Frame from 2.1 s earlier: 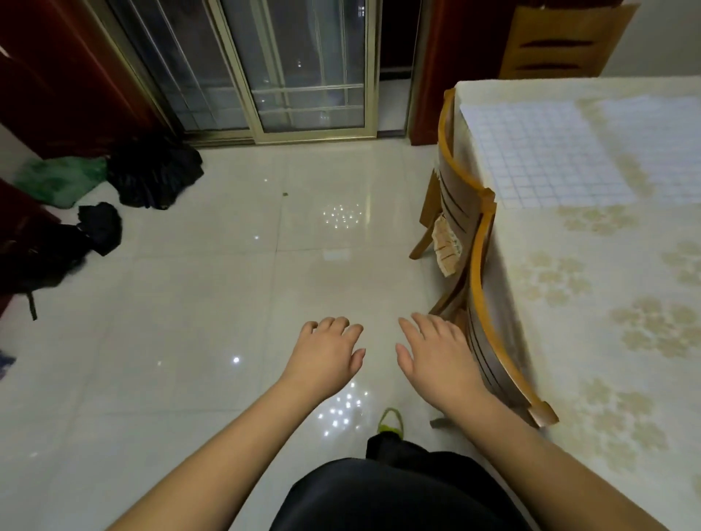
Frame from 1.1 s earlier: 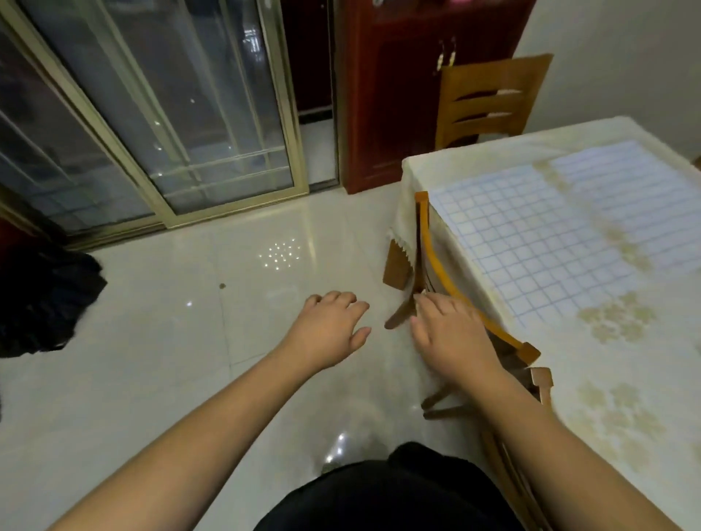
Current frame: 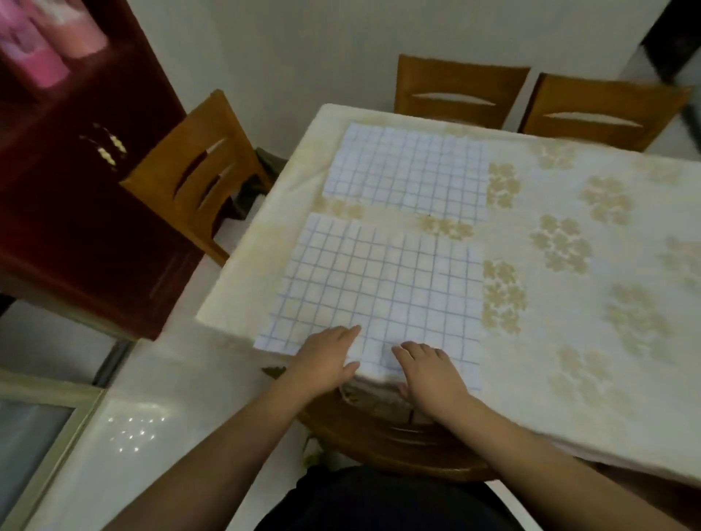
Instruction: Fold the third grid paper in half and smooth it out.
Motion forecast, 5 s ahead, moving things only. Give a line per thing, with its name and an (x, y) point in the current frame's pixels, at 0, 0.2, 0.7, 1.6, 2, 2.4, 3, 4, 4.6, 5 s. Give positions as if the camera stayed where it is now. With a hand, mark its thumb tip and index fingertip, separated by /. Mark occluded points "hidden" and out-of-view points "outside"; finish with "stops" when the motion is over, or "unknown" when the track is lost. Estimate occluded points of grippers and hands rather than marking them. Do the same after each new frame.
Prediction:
white grid paper with black lines: (379, 293) (379, 293) (378, 301) (375, 278) (375, 265) (375, 271) (383, 268) stops
left hand: (361, 358)/(360, 318) (348, 361)/(363, 323) (322, 355)/(341, 324) (312, 298)/(309, 298) (307, 266)/(304, 266) (314, 244)/(313, 242) (335, 227)/(338, 222) (366, 283)/(376, 270) (362, 289)/(359, 267) (344, 287)/(342, 265)
right hand: (396, 380)/(393, 342) (377, 372)/(385, 338) (389, 383)/(393, 337) (447, 330)/(444, 329) (453, 309)/(449, 304) (452, 294)/(445, 296) (449, 243)/(446, 249) (394, 272)/(396, 256) (399, 297)/(413, 278) (432, 314)/(450, 298)

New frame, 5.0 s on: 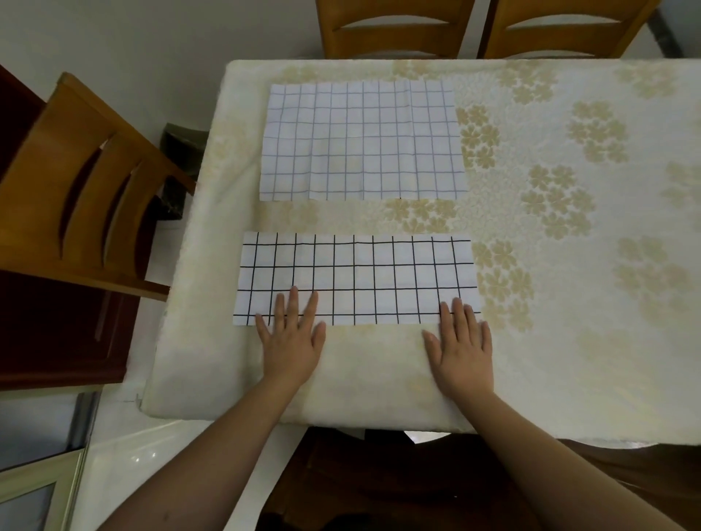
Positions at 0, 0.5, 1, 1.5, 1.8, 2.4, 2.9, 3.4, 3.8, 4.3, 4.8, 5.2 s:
white grid paper with black lines: (358, 279) (356, 280) (355, 280) (355, 279) (354, 281) (357, 280) (364, 290) (361, 298) (362, 308) (352, 335) (325, 370) (333, 373)
left hand: (319, 322)/(309, 292) (349, 343)/(347, 312) (297, 327)/(290, 298) (309, 316)/(306, 298) (339, 265)/(342, 253) (345, 238)/(345, 235) (358, 240)/(353, 236) (340, 244)/(348, 238) (335, 237)/(341, 229) (304, 264)/(312, 257) (265, 305)/(262, 280) (264, 320)/(268, 292)
right hand: (432, 333)/(448, 304) (391, 349)/(393, 318) (430, 339)/(441, 308) (376, 345)/(378, 321) (352, 340)/(349, 330) (355, 329)/(351, 330) (367, 326)/(371, 340) (374, 337)/(393, 350) (408, 330)/(431, 321) (432, 333)/(436, 317) (414, 351)/(417, 334) (418, 347)/(413, 347)

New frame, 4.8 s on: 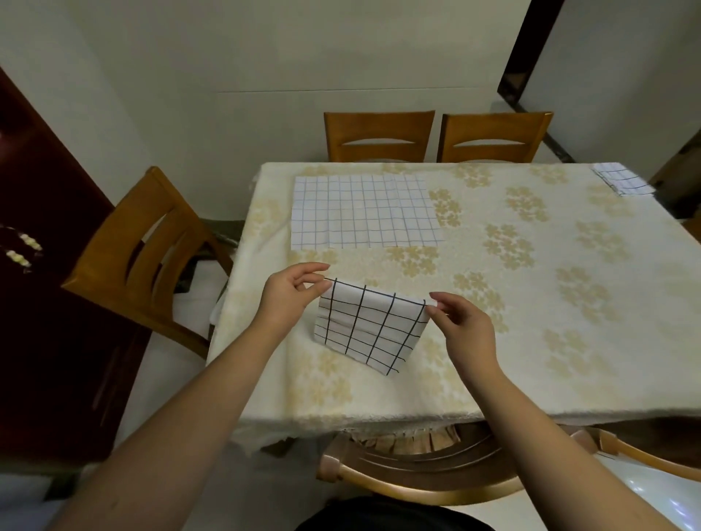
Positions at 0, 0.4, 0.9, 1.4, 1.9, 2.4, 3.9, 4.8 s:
white grid paper with black lines: (370, 325) (376, 326) (384, 332) (386, 329) (387, 274) (385, 336) stops
left hand: (330, 282)/(328, 266) (327, 294)/(331, 275) (334, 293)/(336, 293) (344, 275)/(346, 277) (340, 277)/(342, 272) (352, 376)/(352, 368) (380, 358)/(382, 332) (358, 392)/(367, 371)
right hand: (429, 306)/(430, 294) (431, 300)/(429, 300) (440, 301)/(437, 299) (440, 290)/(436, 287) (435, 292)/(432, 286) (421, 373)/(422, 373) (408, 331)/(416, 312) (402, 395)/(400, 367)

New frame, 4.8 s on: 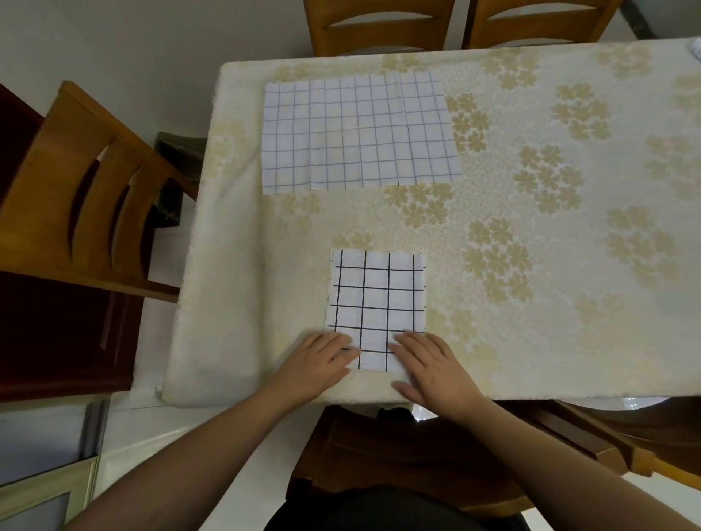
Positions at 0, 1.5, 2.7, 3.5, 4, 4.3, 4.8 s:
left hand: (344, 373)/(355, 350) (333, 307)/(329, 304) (361, 317)/(365, 289) (364, 321)/(360, 287) (367, 320)/(359, 285) (362, 312)/(362, 282) (363, 315)/(362, 283)
right hand: (395, 380)/(394, 344) (414, 316)/(418, 306) (410, 318)/(426, 291) (380, 316)/(386, 285) (399, 309)/(411, 283) (407, 282)/(416, 275) (400, 292)/(417, 278)

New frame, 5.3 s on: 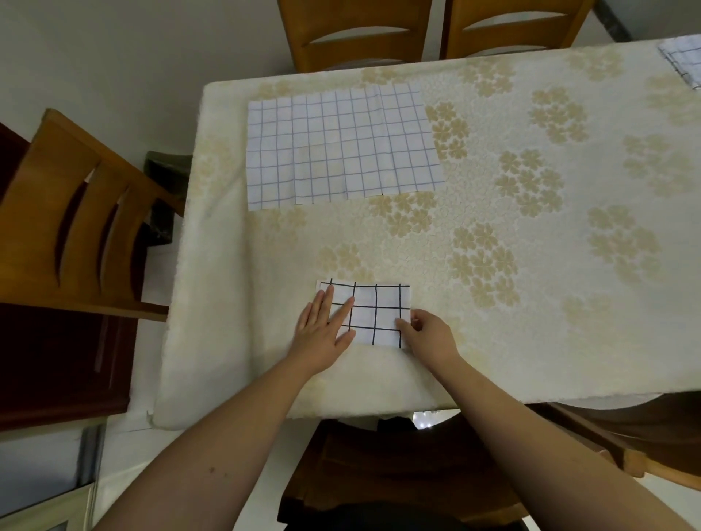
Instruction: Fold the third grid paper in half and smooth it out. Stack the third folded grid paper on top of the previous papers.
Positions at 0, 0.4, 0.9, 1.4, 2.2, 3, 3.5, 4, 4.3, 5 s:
white grid paper with black lines: (365, 314) (370, 318) (353, 336) (349, 371) (498, 450) outside outside outside outside outside
left hand: (351, 328)/(349, 296) (315, 316)/(317, 302) (301, 313)/(311, 314) (302, 358)/(307, 345) (447, 401)/(450, 384) outside outside outside outside outside
right hand: (400, 319)/(403, 330) (411, 327)/(409, 330) (401, 345)/(406, 353) (394, 370)/(393, 369) (571, 475)/(561, 457) outside outside outside outside outside

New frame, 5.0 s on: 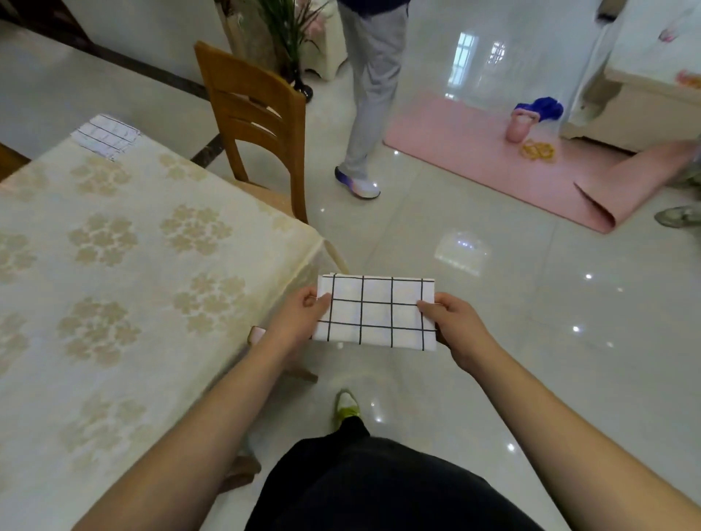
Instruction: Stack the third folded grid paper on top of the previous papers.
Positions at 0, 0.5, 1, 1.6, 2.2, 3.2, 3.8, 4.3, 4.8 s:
white grid paper with black lines: (376, 312) (382, 246) (424, 175) (422, 127) (375, 74) (299, 22) (229, 11) (187, 11) (159, 28)
left hand: (329, 295)/(329, 303) (341, 230)/(344, 234) (387, 164)/(385, 172) (388, 124)/(390, 126) (345, 72)/(345, 78) (276, 17)/(278, 26) (207, 16)/(211, 19) (171, 19)/(174, 22) (152, 40)/(157, 43)
right hand: (420, 305)/(415, 305) (421, 241)/(419, 240) (459, 169)/(460, 169) (453, 119)/(454, 118) (400, 63)/(399, 64) (310, 13)/(309, 15) outside outside (150, 14)/(147, 12)

